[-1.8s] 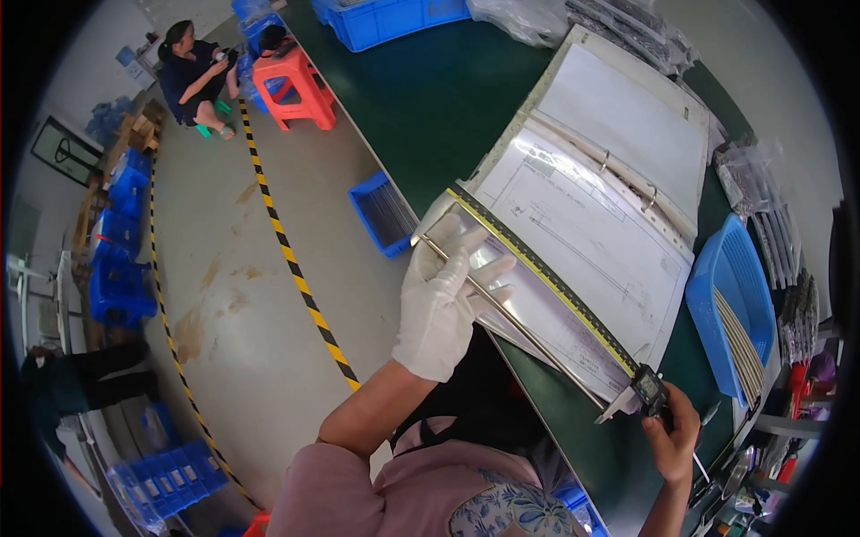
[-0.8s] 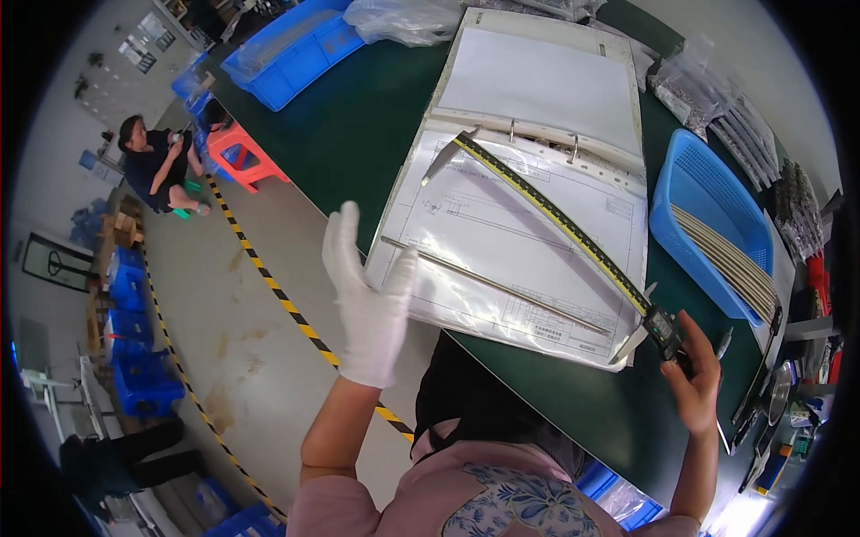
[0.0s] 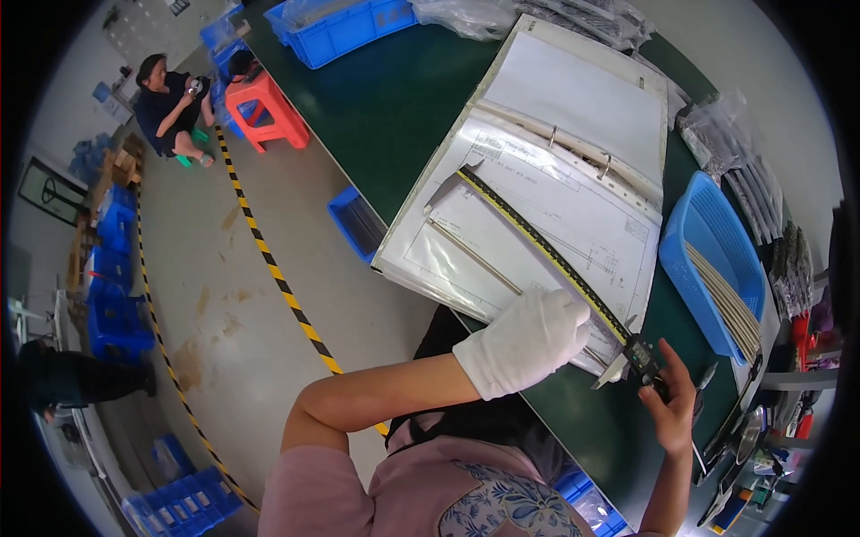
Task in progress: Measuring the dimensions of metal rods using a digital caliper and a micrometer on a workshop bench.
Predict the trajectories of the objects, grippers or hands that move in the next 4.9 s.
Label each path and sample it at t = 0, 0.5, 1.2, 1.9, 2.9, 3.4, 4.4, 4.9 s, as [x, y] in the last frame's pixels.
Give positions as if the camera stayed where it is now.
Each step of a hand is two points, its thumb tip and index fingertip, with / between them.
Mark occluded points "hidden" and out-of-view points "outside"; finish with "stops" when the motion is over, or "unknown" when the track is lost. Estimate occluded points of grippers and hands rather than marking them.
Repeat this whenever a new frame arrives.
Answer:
long digital caliper: [567, 273] [562, 277] [559, 279] [559, 280] [554, 294] [566, 283] [563, 300] [563, 305]
thin metal rod: [516, 290] [519, 291] [516, 293] [515, 292] [499, 293] [514, 291] [512, 298] [507, 304]
left hand: [568, 340]/[563, 335] [568, 345]/[565, 334] [566, 347]/[563, 338] [566, 346]/[564, 332] [541, 345]/[542, 338] [561, 342]/[556, 333] [539, 337]/[540, 335] [519, 334]/[546, 332]
right hand: [643, 394]/[663, 341] [639, 396]/[661, 340] [639, 397]/[659, 344] [635, 397]/[656, 345] [624, 397]/[652, 351] [641, 391]/[651, 372] [637, 403]/[652, 380] [625, 402]/[648, 390]

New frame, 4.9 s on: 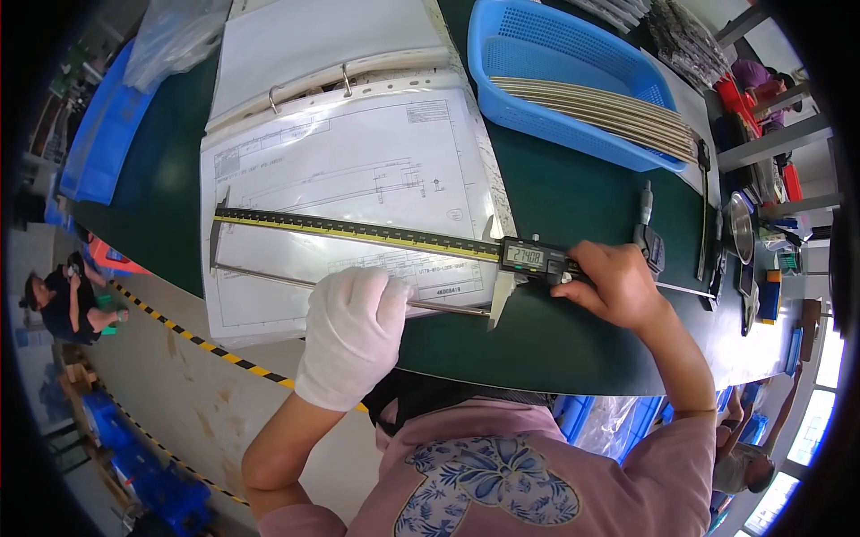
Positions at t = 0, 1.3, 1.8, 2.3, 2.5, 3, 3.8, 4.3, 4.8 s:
thin metal rod: [344, 290] [344, 292] [343, 294] [346, 288] [338, 297] [356, 307] stops
left hand: [379, 306]/[399, 290] [360, 306]/[352, 272] [354, 305]/[354, 273] [366, 299]/[360, 266] [364, 304]/[358, 272] [374, 314]/[371, 292] [382, 314]/[380, 293] [404, 321]/[404, 299] [399, 313]/[394, 304]
right hand: [553, 295]/[578, 264] [550, 297]/[564, 263] [548, 294]/[560, 261] [548, 289]/[559, 255] [543, 293]/[553, 258] [569, 293]/[579, 264] [571, 295]/[576, 258] [567, 297]/[571, 253] [573, 295]/[570, 244]

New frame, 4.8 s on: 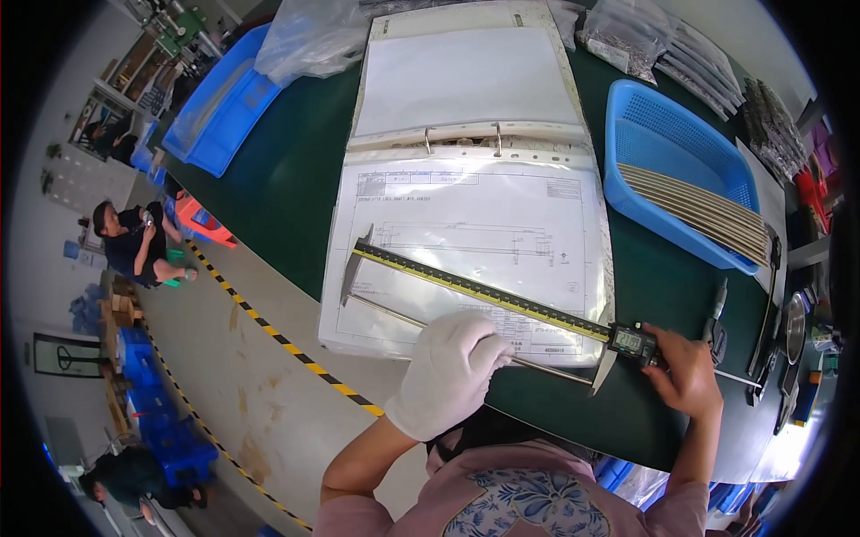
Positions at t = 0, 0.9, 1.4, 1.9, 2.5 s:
long digital caliper: [525, 306] [557, 282] [555, 291] [558, 267] [600, 311]
thin metal rod: [468, 346] [463, 331] [449, 333] [456, 338] [371, 163]
left hand: [498, 357]/[499, 349] [496, 349]/[495, 342] [458, 344]/[455, 335] [443, 343]/[447, 337] [371, 217]/[386, 220]
right hand: [642, 371]/[651, 325] [671, 367]/[682, 334] [670, 371]/[684, 347] [680, 354]/[696, 329] [699, 399]/[727, 379]

